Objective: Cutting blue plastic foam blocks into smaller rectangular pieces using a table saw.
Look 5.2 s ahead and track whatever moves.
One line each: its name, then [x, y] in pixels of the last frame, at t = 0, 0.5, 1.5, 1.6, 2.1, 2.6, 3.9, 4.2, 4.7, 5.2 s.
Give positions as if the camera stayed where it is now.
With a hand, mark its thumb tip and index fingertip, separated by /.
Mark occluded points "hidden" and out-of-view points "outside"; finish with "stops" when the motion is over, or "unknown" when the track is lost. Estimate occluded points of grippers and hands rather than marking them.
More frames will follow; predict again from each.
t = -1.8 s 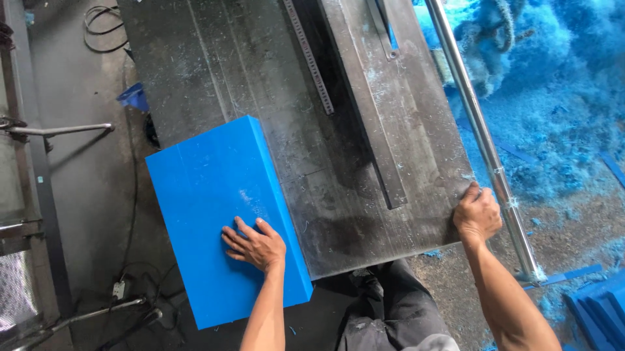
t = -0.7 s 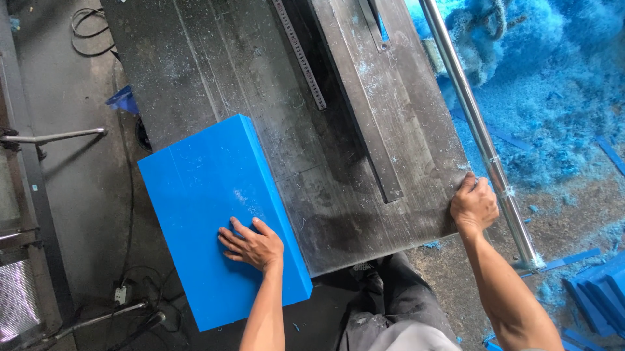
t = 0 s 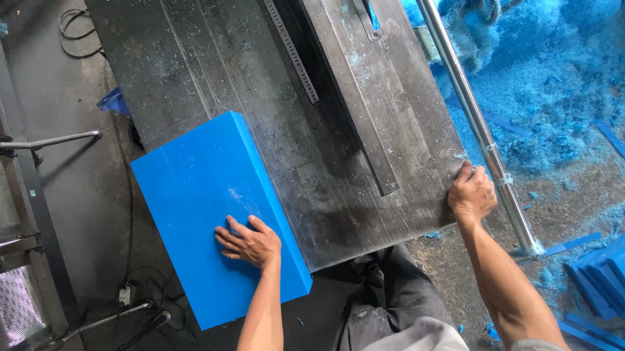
blue foam strip: hidden hidden hidden hidden hidden [364, 30] [364, 30] [366, 25] [362, 21] [371, 42]
right hand: [467, 162]/[471, 176] [467, 161]/[472, 175] [468, 160]/[472, 174] [468, 160]/[473, 173] [469, 160]/[473, 174] [469, 160]/[473, 173] [405, 109]/[408, 96] [366, 64]/[364, 47] [375, 86]/[372, 69] [383, 115]/[377, 97]

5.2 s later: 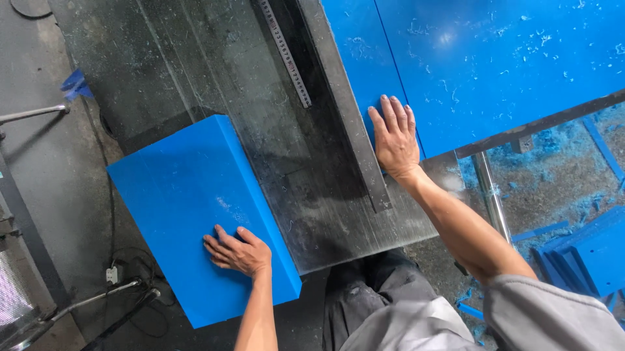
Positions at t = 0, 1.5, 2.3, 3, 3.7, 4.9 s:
blue foam strip: [370, 68] [426, 296] [267, 197] [282, 199] stops
left hand: [241, 228]/[217, 226] [247, 213]/[221, 212] [251, 210]/[224, 209] [246, 223]/[218, 223] [250, 234]/[224, 234] [251, 235]/[224, 234]
right hand: [378, 128]/[373, 109] outside/[476, 331] [305, 239]/[305, 208] [466, 196]/[478, 188] [460, 176]/[473, 169] [460, 178]/[472, 172]

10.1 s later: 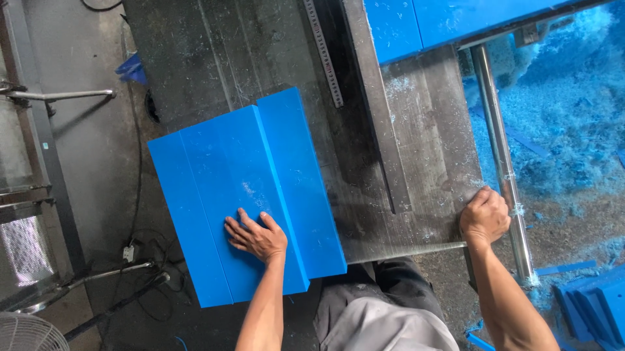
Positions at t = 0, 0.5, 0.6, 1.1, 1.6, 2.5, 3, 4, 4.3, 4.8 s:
blue foam strip: [394, 29] [394, 29] [394, 29] [394, 29] [388, 39] [402, 58] [419, 140] [438, 300] [343, 259] [287, 173]
left hand: [264, 214]/[239, 209] [263, 213]/[238, 208] [263, 213]/[239, 208] [263, 212]/[238, 208] [263, 211]/[238, 207] [264, 210]/[239, 205] [262, 208]/[237, 204] [267, 202]/[242, 197] stops
right hand: [486, 188]/[485, 195] [486, 186]/[485, 194] [486, 186]/[486, 193] [467, 172]/[473, 162] [385, 80]/[389, 56] [395, 132]/[400, 109] [410, 223]/[420, 197] [472, 348]/[463, 337] [355, 308]/[386, 268] [307, 228]/[323, 195]

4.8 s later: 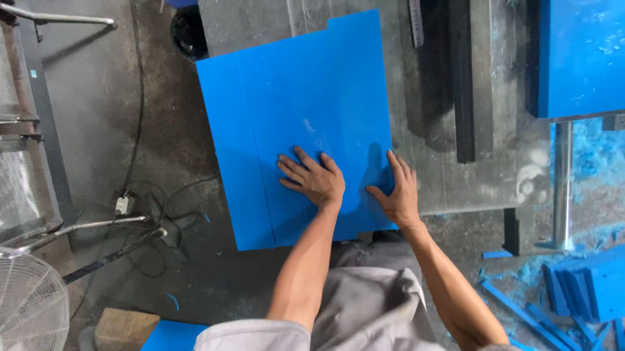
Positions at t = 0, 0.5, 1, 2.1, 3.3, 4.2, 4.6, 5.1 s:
blue foam strip: [363, 122] [359, 121] [375, 127] [348, 146] stops
left hand: [323, 154]/[294, 146] [319, 155]/[291, 149] [316, 165]/[286, 163] [313, 163]/[287, 155] stops
right hand: [368, 187]/[392, 151] [365, 109]/[387, 79] [355, 22]/[355, 15] [536, 177]/[536, 177] [532, 158]/[530, 167] stops

